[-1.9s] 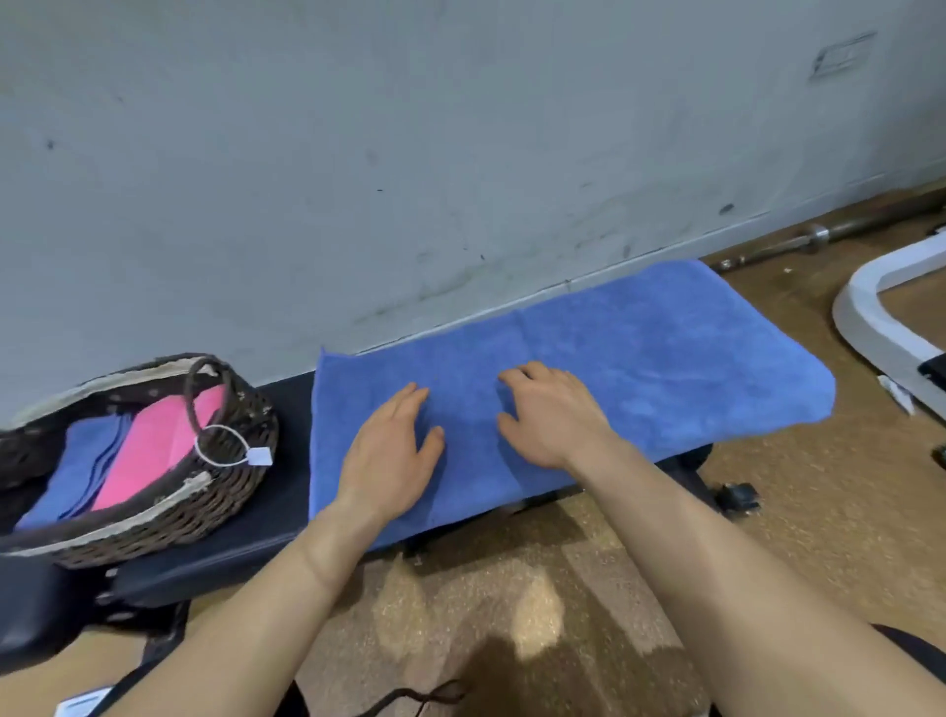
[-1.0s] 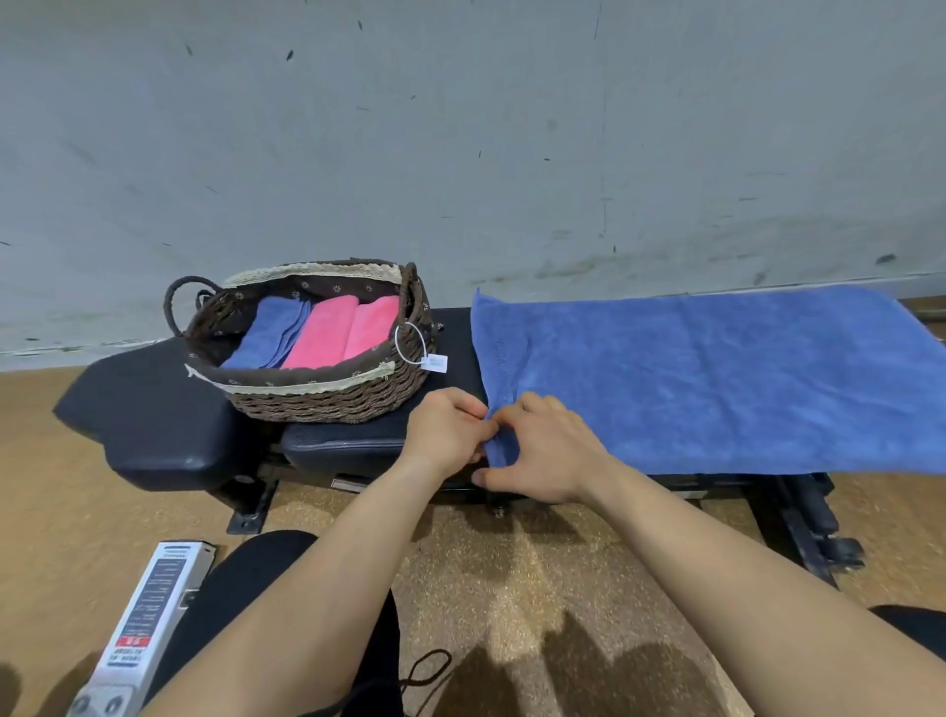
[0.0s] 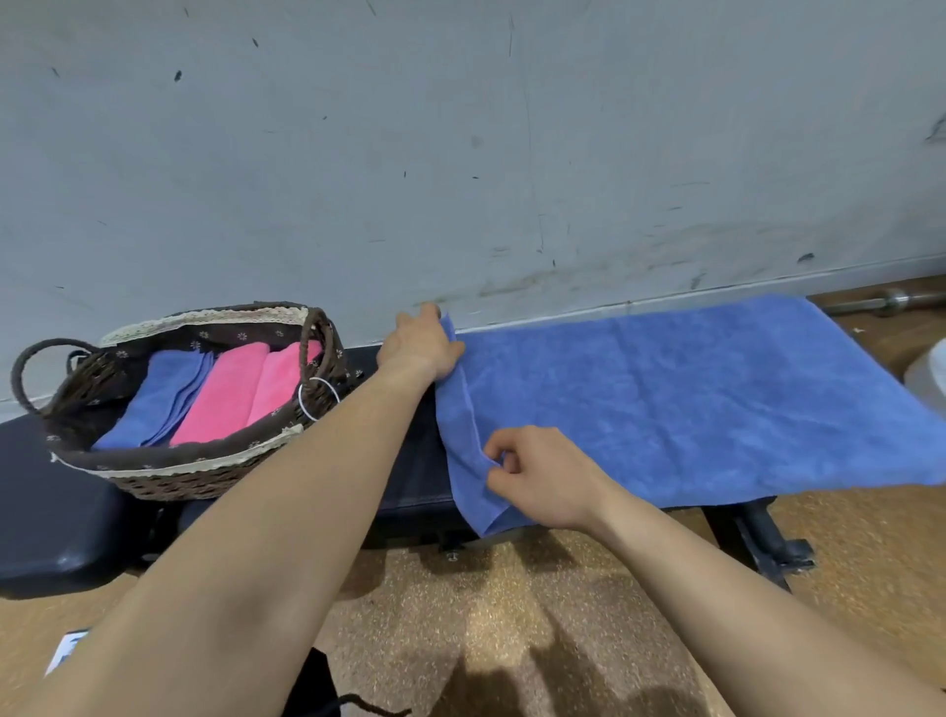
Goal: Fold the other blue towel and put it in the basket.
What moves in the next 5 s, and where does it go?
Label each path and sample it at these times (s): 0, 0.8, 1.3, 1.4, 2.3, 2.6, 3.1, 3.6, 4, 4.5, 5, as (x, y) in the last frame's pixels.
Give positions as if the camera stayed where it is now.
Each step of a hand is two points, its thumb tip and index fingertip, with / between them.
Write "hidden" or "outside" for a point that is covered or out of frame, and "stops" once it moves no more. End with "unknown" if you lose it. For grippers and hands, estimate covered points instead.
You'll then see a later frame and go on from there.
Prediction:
blue towel: (673, 407) (610, 413) (596, 393) (594, 395) (644, 435) (642, 439) (644, 435) (641, 437) (644, 432) (663, 445) (664, 449)
left hand: (453, 344)/(433, 320) (359, 297)/(370, 288) (533, 219)/(530, 220) (577, 211)/(573, 212) (773, 282)/(759, 283) (762, 296)/(721, 285) (776, 342)/(775, 321) (650, 381)/(651, 383) (644, 379)/(647, 377) (653, 381)/(660, 379) (698, 396)/(683, 381)
right hand: (501, 469)/(503, 479) (373, 440)/(374, 448) (656, 382)/(654, 391) (721, 383)/(715, 385) (913, 441)/(902, 439) (918, 438)/(922, 425) (816, 346)/(820, 312) (678, 379)/(685, 384) (670, 375)/(669, 385) (674, 390)/(673, 393) (687, 404)/(690, 406)

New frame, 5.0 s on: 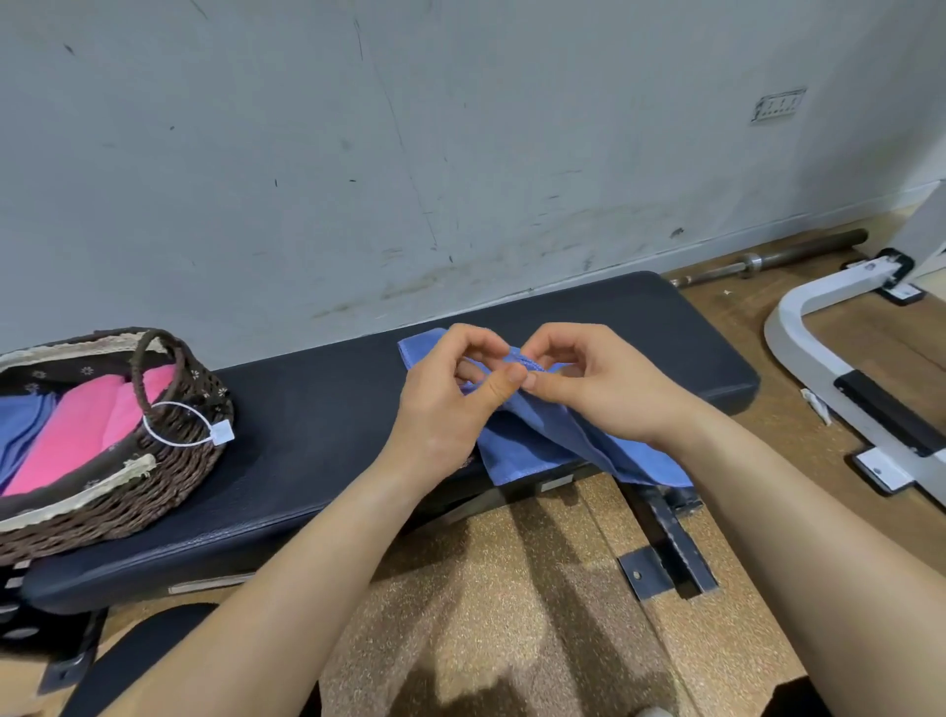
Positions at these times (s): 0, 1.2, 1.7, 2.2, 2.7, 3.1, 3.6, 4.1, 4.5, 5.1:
blue towel: (532, 421) (427, 400) (413, 344) (422, 387) (425, 395) (424, 395) (409, 407) (409, 407) (409, 407) (395, 424)
left hand: (523, 366)/(508, 354) (311, 313)/(299, 318) (321, 287)/(315, 287) (339, 429)/(340, 424) (336, 445)/(328, 438) (383, 429)/(361, 426) (417, 388)/(395, 346) (381, 403)/(366, 368) (341, 431)/(309, 395) (337, 416)/(300, 383)
right hand: (516, 376)/(519, 377) (552, 256)/(560, 260) (532, 254)/(535, 249) (573, 365)/(558, 367) (559, 385)/(568, 381) (519, 375)/(520, 365) (456, 381)/(468, 334) (490, 390)/(505, 342) (452, 441)/(435, 409) (443, 459)/(433, 422)

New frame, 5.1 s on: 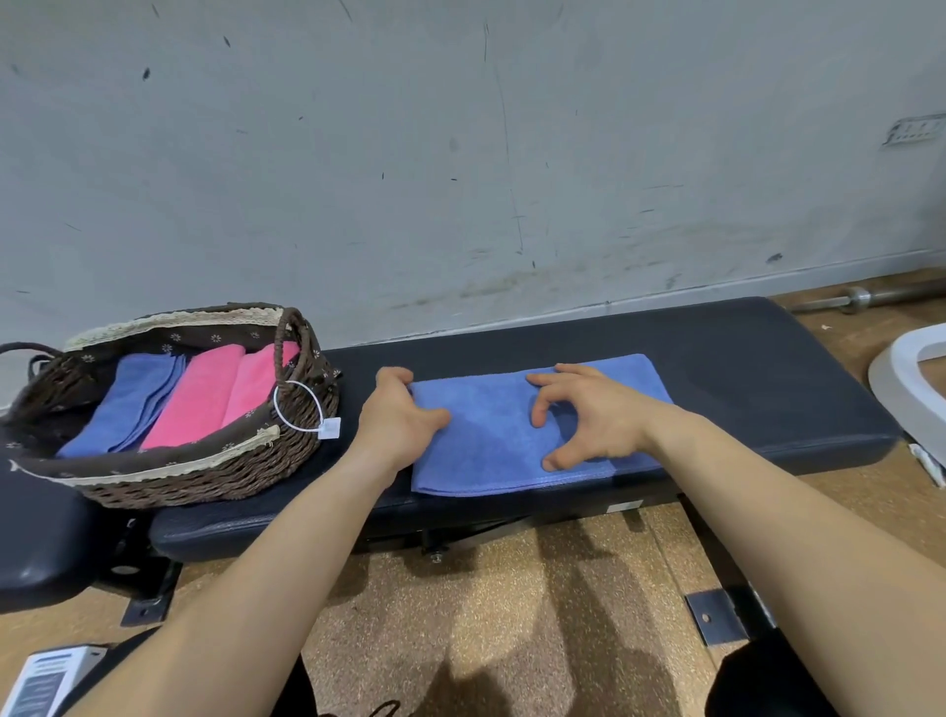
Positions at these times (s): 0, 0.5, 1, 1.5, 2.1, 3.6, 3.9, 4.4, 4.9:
blue towel: (517, 429) (512, 423) (593, 422) (600, 429) (558, 424) (556, 436) stops
left hand: (443, 410)/(408, 374) (475, 349)/(452, 312) (584, 376)/(578, 330) (607, 356)/(615, 342) (538, 402)/(540, 366) (526, 396)/(504, 388) (534, 399)/(512, 381) (501, 380)/(496, 372) (564, 431)/(530, 382)
right hand: (546, 469)/(538, 430) (514, 431)/(512, 411) (621, 435)/(630, 417) (666, 364)/(653, 363) (578, 415)/(588, 362) (568, 388)/(594, 345) (562, 389)/(579, 379) (580, 376)/(591, 343) (563, 409)/(557, 363)

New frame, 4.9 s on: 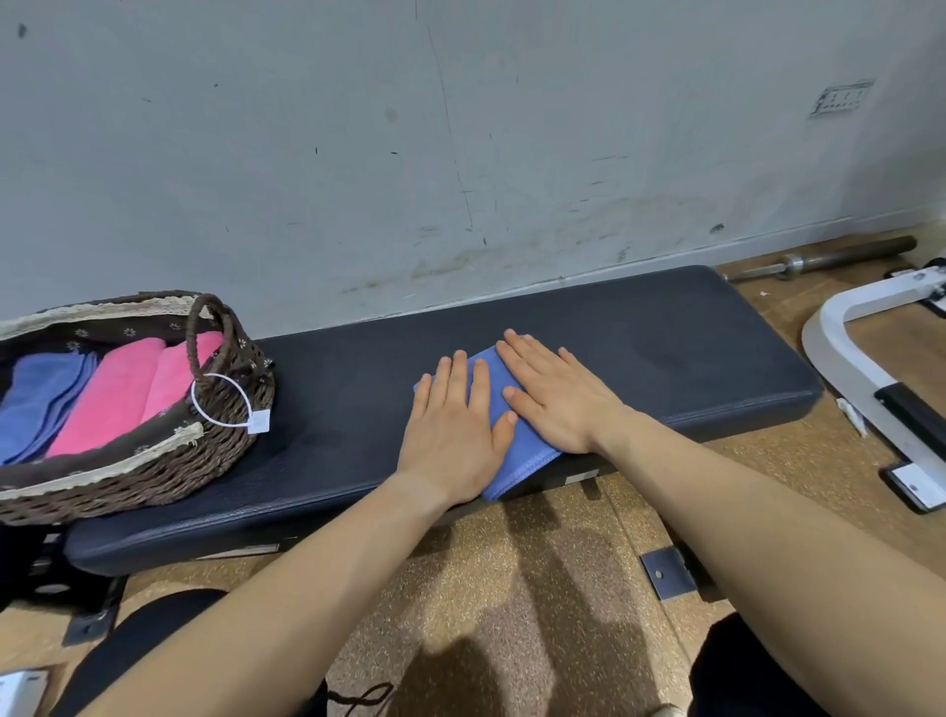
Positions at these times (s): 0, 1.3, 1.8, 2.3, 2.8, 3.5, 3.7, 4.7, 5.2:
blue towel: (506, 414) (474, 411) (459, 388) (457, 393) (465, 420) (457, 424) (457, 424) (456, 427) (405, 450)
left hand: (508, 409)/(475, 361) (444, 367)/(418, 384) (411, 354)/(403, 343) (405, 388)/(397, 372) (403, 449)/(414, 436) (440, 368)/(423, 387) (446, 362)/(424, 371) (463, 418)/(441, 396) (396, 473)/(357, 430)
right hand: (509, 386)/(502, 340) (491, 383)/(494, 368) (497, 362)/(510, 339) (513, 372)/(514, 356) (505, 353)/(516, 397) (471, 407)/(486, 375) (472, 407)/(486, 373) (463, 391)/(474, 396) (419, 467)/(429, 415)

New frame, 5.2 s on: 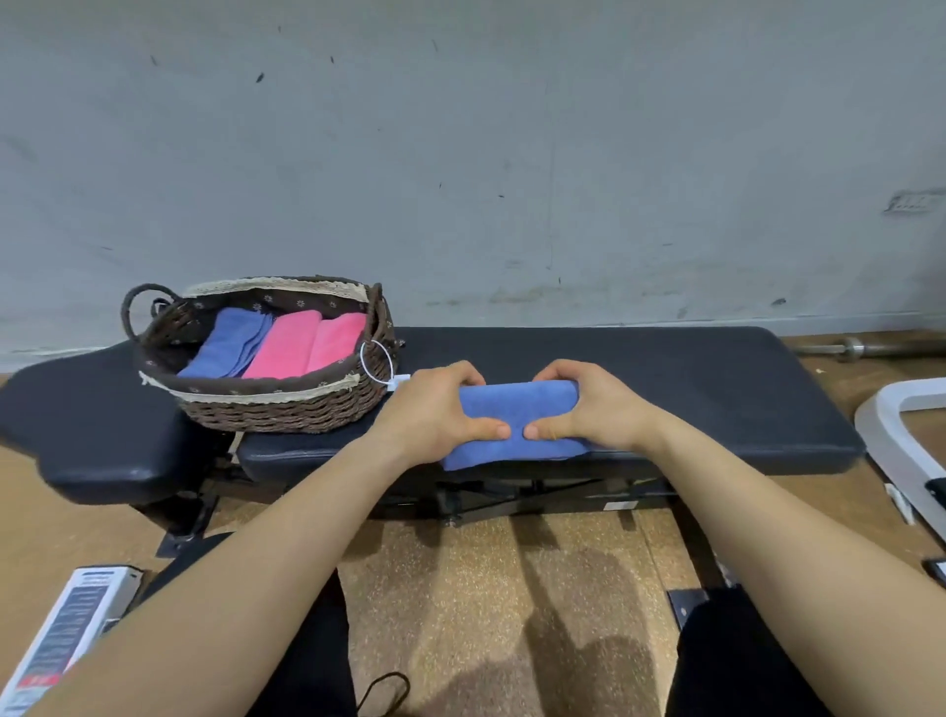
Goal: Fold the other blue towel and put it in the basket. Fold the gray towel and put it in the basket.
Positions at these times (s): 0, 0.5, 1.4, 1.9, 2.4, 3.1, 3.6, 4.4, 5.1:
blue towel: (514, 418) (272, 293) (245, 344) (250, 350) (237, 349) (237, 349) hidden hidden hidden
left hand: (510, 432)/(481, 397) (240, 303)/(234, 296) (222, 356)/(226, 331) (241, 373)/(240, 350) (288, 308)/(277, 300) (556, 276)/(551, 269) (825, 59)/(791, 74) unknown
right hand: (526, 431)/(535, 396) (310, 271)/(304, 232) (251, 310)/(244, 295) (253, 340)/(262, 334) (324, 272)/(327, 230) (607, 284)/(617, 268) outside/(941, 96) unknown

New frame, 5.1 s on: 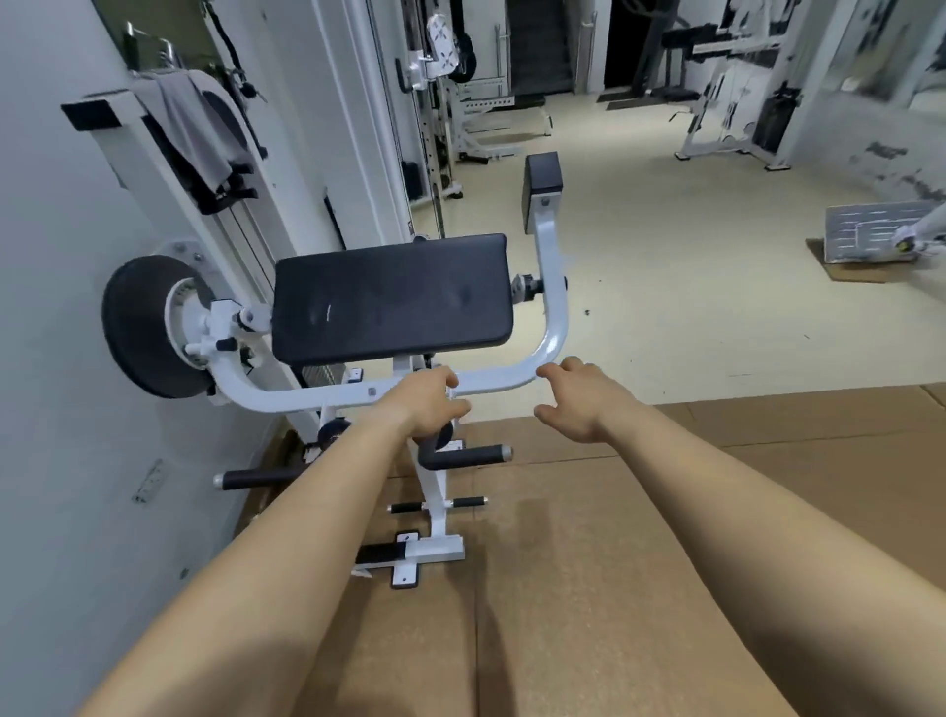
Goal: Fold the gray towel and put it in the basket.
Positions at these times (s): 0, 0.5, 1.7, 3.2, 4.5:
gray towel: (192, 126) (192, 126) (192, 126) (192, 126) (238, 106)
left hand: (469, 402)/(455, 381) (680, 310)/(660, 297) (593, 166)/(577, 169) (300, 118)/(281, 120) (258, 100)/(259, 100)
right hand: (539, 403)/(541, 365) (775, 301)/(773, 279) (613, 142)/(603, 139) (294, 99)/(272, 94) (254, 87)/(253, 93)

